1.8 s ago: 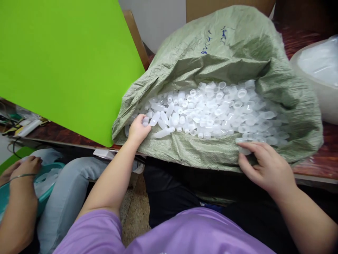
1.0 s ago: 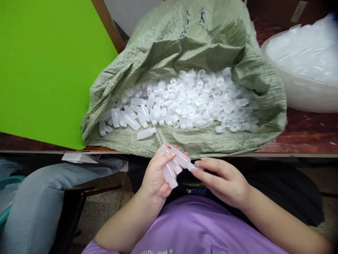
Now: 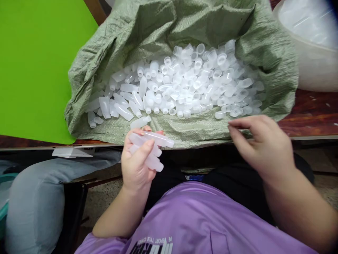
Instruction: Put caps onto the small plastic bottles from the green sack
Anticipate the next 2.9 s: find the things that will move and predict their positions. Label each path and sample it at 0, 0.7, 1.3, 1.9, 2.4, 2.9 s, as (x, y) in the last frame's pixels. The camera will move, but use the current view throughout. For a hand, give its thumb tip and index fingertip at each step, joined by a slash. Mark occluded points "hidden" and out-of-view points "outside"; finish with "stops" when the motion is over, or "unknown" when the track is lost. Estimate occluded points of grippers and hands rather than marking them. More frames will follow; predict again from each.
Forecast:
handful of small translucent bottles: (149, 148) (172, 180) (178, 167) (180, 165) (179, 163) (178, 162)
translucent plastic cap: (220, 115) (213, 115) (190, 166) (187, 162) (188, 160) (188, 159)
left hand: (156, 142)/(142, 136) (179, 178)/(174, 168) (179, 158)/(177, 155) (183, 155)/(179, 152) (181, 154)/(178, 152) (180, 154)/(177, 151)
right hand: (232, 134)/(230, 128) (209, 120)/(215, 113) (195, 172)/(189, 159) (193, 164)/(193, 166) (189, 164)/(188, 158) (189, 164)/(189, 159)

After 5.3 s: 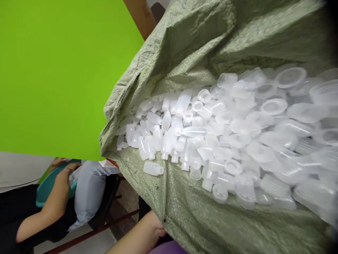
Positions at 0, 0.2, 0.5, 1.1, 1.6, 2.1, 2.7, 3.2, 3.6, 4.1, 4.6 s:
handful of small translucent bottles: hidden hidden (208, 252) outside outside outside outside outside (204, 242) (196, 246) outside
translucent plastic cap: hidden hidden hidden outside outside outside outside outside (229, 250) hidden hidden

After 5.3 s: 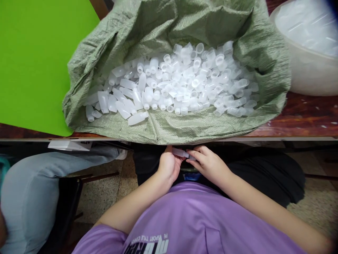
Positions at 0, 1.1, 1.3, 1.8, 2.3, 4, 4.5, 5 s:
handful of small translucent bottles: (179, 152) (185, 157) (185, 156) (186, 160) (184, 158) hidden hidden hidden
translucent plastic cap: (189, 156) (196, 161) (196, 159) (195, 164) (193, 161) hidden hidden hidden
handful of small translucent bottles: hidden hidden hidden hidden hidden (89, 114) (135, 120) (143, 124)
left hand: (174, 142)/(177, 144) (188, 156)/(187, 152) (186, 155)/(184, 152) (187, 157)/(182, 153) (187, 155)/(182, 152) (86, 119)/(89, 114) (131, 125)/(133, 113) (145, 130)/(145, 119)
right hand: (189, 161)/(186, 152) (200, 160)/(198, 162) (197, 162)/(195, 158) (192, 168)/(194, 166) (191, 162)/(193, 169) unknown

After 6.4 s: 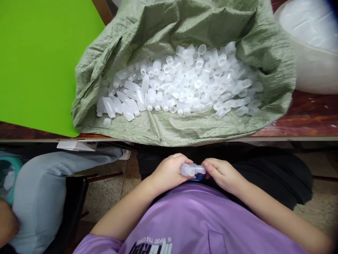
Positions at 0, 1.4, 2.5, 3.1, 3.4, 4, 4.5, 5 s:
handful of small translucent bottles: (188, 169) (189, 158) (188, 176) (184, 182) (188, 176) (189, 168) (190, 166) (192, 174)
translucent plastic cap: hidden hidden (193, 177) (188, 182) (196, 175) (196, 167) (197, 165) (198, 175)
left hand: (194, 177)/(191, 165) (188, 159)/(194, 148) (194, 192)/(189, 189) (180, 196)/(178, 191) (187, 190)/(182, 185) (188, 177)/(187, 177) (191, 170)/(187, 171) (190, 180)/(189, 181)
right hand: (203, 169)/(199, 168) (220, 151)/(216, 148) (206, 186)/(195, 183) (202, 189)/(193, 188) (192, 167)/(198, 178) (195, 168)/(193, 173) (198, 166)/(194, 164) (198, 171)/(196, 172)

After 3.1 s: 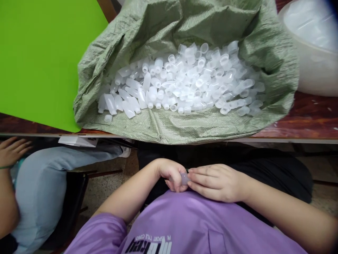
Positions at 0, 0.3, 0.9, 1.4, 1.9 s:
handful of small translucent bottles: (183, 179) (187, 173) (188, 166) (189, 164) (191, 172)
translucent plastic cap: (186, 179) (195, 173) (195, 165) (196, 164) (197, 173)
left hand: (178, 192)/(176, 187) (185, 188)/(180, 182) (186, 174)/(186, 175) (190, 168)/(186, 169) (188, 178)/(188, 179)
right hand: (200, 187)/(191, 185) (191, 165)/(197, 176) (193, 166)/(191, 171) (197, 164)/(193, 162) (197, 169)/(195, 170)

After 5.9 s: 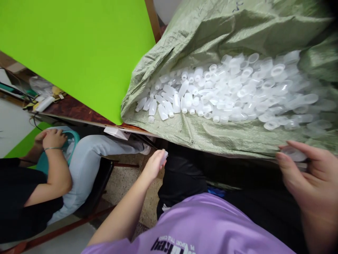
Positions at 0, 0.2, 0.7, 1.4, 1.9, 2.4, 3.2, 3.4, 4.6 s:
small translucent bottle: (164, 157) (183, 164) (211, 183) (220, 179) (219, 176) (221, 186) hidden hidden hidden
translucent plastic cap: (294, 153) (261, 174) (219, 187) (231, 182) (229, 179) (231, 190) hidden hidden hidden
handful of small translucent bottles: hidden hidden hidden hidden hidden hidden (154, 106) (150, 103) (211, 120)
translucent plastic cap: hidden hidden hidden hidden hidden hidden (269, 124) (271, 124) (274, 135)
left hand: (165, 151)/(168, 157) (188, 169)/(187, 164) (224, 209)/(218, 199) (225, 191)/(218, 184) (227, 192)/(218, 185) (227, 207)/(218, 196) (174, 127)/(178, 125) (157, 105)/(151, 102) (203, 129)/(209, 106)
right hand: (279, 159)/(294, 142) (249, 179)/(249, 159) (232, 198)/(218, 186) (233, 179)/(225, 180) (232, 177)/(226, 182) (226, 192)/(234, 199) (260, 129)/(272, 121) (262, 130)/(272, 121) (266, 145)/(270, 130)

